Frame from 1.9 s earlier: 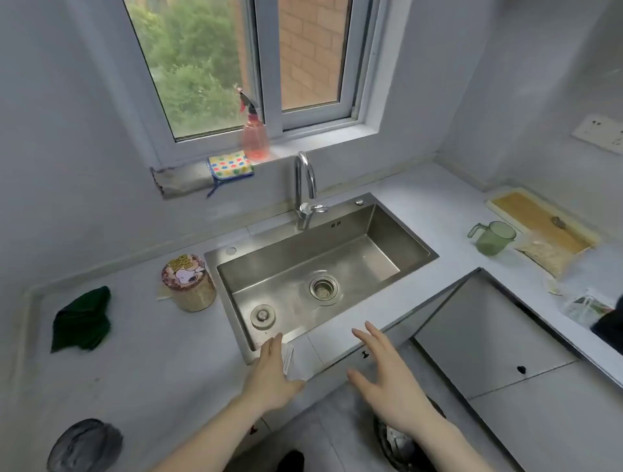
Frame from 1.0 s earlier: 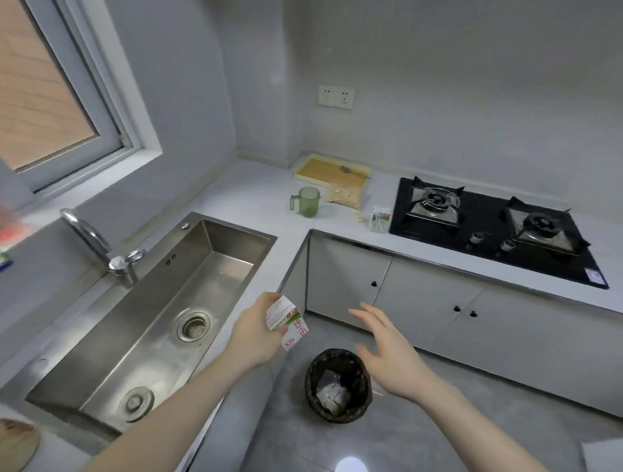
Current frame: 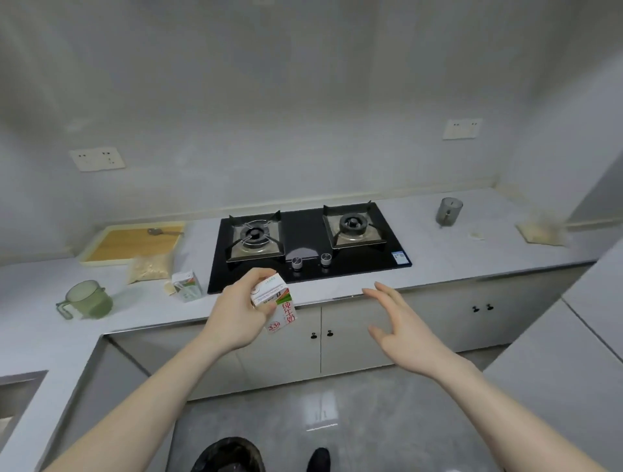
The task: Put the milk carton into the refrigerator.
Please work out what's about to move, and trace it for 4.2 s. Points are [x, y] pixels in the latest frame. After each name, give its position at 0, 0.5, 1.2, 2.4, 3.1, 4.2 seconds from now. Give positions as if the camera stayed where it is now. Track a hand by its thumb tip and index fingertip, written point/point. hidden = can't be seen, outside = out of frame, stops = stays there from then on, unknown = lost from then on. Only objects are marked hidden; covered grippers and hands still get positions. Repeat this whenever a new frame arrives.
white milk carton with red lettering: [274, 303] [376, 247] [313, 268] [221, 277] [216, 282] [219, 284]
white and green milk carton with straw: [188, 285] [188, 285] [188, 285] [188, 285] [191, 281] [217, 278]
left hand: [273, 304]/[277, 275] [376, 250]/[383, 227] [315, 276]/[307, 250] [218, 286]/[222, 268] [180, 277]/[180, 261] [216, 292]/[212, 269]
right hand: [373, 327]/[363, 291] [446, 280]/[450, 250] [362, 253]/[349, 232] [260, 272]/[255, 258] [220, 282]/[221, 270] [224, 280]/[223, 271]

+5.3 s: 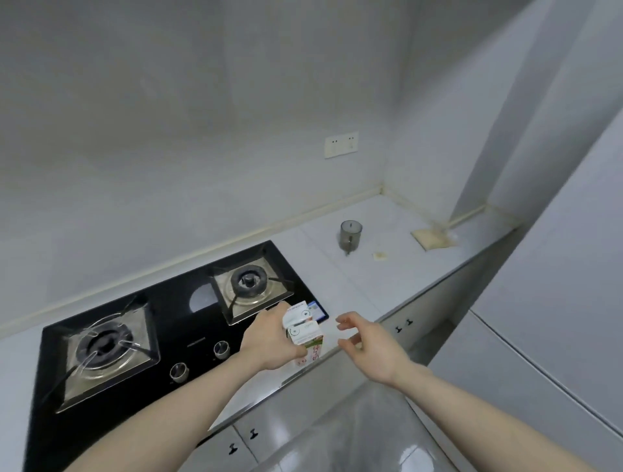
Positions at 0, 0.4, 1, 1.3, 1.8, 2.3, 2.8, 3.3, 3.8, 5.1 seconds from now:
white milk carton with red lettering: [308, 342] [368, 308] [388, 271] [385, 277] [387, 272] [386, 273] [386, 273] [386, 273] [386, 273] [448, 276]
white and green milk carton with straw: [297, 315] [364, 282] [389, 251] [386, 256] [385, 252] [382, 256] [382, 256] [389, 252] [384, 259] [410, 255]
upper refrigerator door: [565, 282] [565, 282] [565, 282] outside outside outside outside outside stops
left hand: [307, 352]/[295, 322] [375, 309]/[360, 287] [394, 265]/[381, 252] [391, 270]/[379, 257] [388, 261]/[376, 243] [381, 287]/[379, 269] [376, 296]/[376, 278] [385, 273]/[387, 259] [368, 259]/[389, 252] [410, 258]/[409, 250]
right hand: [341, 340]/[337, 322] [450, 301]/[443, 279] [500, 260]/[508, 250] [498, 260]/[508, 259] [486, 271]/[492, 273] [451, 323]/[457, 323] [448, 330]/[451, 326] [474, 309]/[478, 303] [427, 281]/[429, 272] [448, 278]/[456, 271]

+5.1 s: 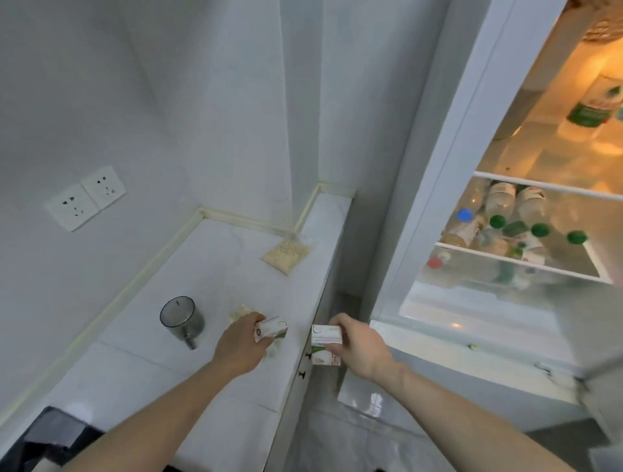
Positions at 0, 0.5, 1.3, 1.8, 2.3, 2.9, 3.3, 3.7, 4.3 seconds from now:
white milk carton with red lettering: [326, 345] [467, 297] [601, 132] [576, 132] [583, 127] [590, 122] [589, 103] [589, 103] hidden
white and green milk carton with straw: [271, 332] [380, 283] [562, 201] [585, 165] [560, 142] [550, 144] [551, 146] [562, 146] [562, 146]
left hand: [272, 335]/[266, 320] [372, 279]/[380, 257] [552, 183]/[561, 153] [574, 147]/[585, 117] [553, 130]/[552, 102] [529, 153]/[525, 129] [535, 162]/[525, 143] [523, 260]/[524, 231] outside
right hand: [328, 347]/[331, 331] [475, 285]/[479, 264] [619, 108]/outside [563, 151]/[583, 131] [558, 149]/[567, 145] [561, 152]/[565, 154] [568, 167]/[557, 154] [587, 249]/[591, 216] outside

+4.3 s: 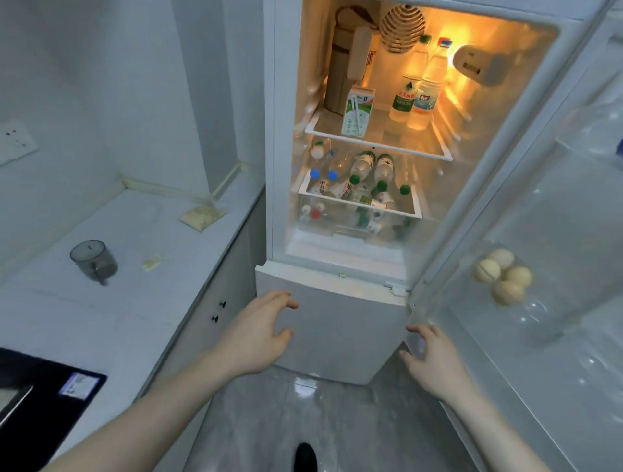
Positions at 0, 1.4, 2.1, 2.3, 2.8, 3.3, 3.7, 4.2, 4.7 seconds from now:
upper refrigerator door: [545, 282] [476, 258] [413, 183] [389, 175] [349, 147] [363, 146] [371, 142] [378, 144] [366, 130]
left hand: [289, 330]/[296, 306] outside outside/[45, 427] [65, 393]/[75, 354] [208, 211]/[195, 169] [231, 138]/[232, 127] [241, 125]/[238, 112] [241, 171]/[257, 131] [250, 194]/[260, 150]
right hand: [402, 358]/[407, 333] [302, 458]/[293, 413] [210, 389]/[204, 356] [199, 357]/[193, 338] [244, 314]/[220, 308] [287, 224]/[270, 211] [286, 196]/[275, 181] [302, 192]/[294, 166] [302, 196]/[293, 171]

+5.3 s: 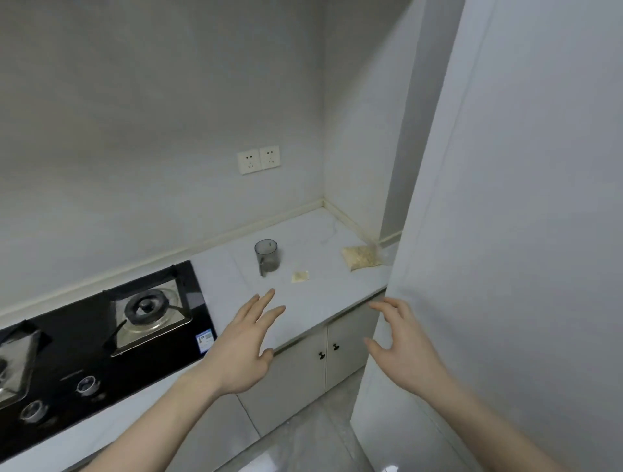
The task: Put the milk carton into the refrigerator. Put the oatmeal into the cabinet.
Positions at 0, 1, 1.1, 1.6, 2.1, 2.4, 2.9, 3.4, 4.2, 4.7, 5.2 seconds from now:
clear bag of oatmeal: [362, 256] [362, 256] [362, 256] [355, 253] [324, 258] [324, 262] [306, 255] [215, 280] outside outside outside
left hand: [271, 344]/[283, 299] [195, 309]/[201, 277] [211, 294]/[216, 265] [234, 279]/[235, 258] [238, 275]/[238, 256] [235, 272]/[234, 253] [226, 281]/[223, 261] [195, 280]/[187, 260] outside outside outside
right hand: [367, 337]/[368, 303] [313, 281]/[325, 268] [327, 275]/[342, 264] [351, 258]/[366, 254] [329, 258]/[327, 259] [332, 250]/[346, 243] [305, 242]/[311, 243] [217, 263]/[227, 264] outside outside outside

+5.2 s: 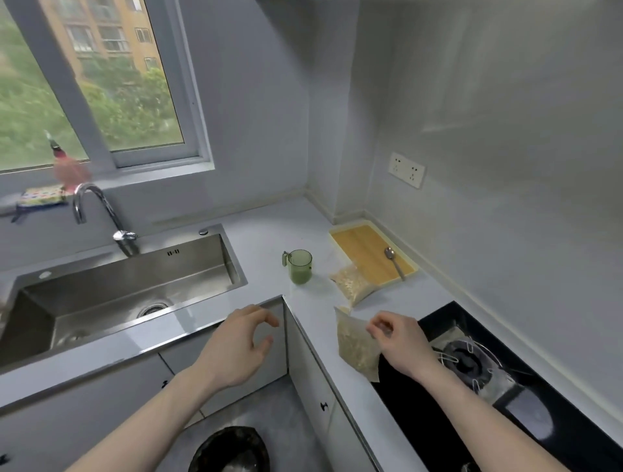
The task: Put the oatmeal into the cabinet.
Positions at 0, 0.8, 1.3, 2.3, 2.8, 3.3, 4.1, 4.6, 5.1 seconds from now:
clear bag of oatmeal: [357, 346] [327, 284] [342, 276] hidden hidden hidden [344, 277] stops
oatmeal jar with cartoon lid: hidden hidden hidden outside outside outside [20, 306] [172, 279] [272, 278]
left hand: [269, 337]/[278, 325] [223, 294]/[232, 287] [239, 283]/[245, 275] [82, 303]/[84, 290] outside outside outside/[13, 275] [153, 281]/[171, 245] [265, 280]/[281, 250]
right hand: [368, 328]/[373, 337] [332, 268]/[329, 271] [357, 269]/[355, 269] [131, 282]/[127, 265] [51, 292]/[56, 275] [45, 288]/[56, 270] [89, 298]/[104, 279] [215, 297]/[231, 280] [297, 312]/[313, 299]

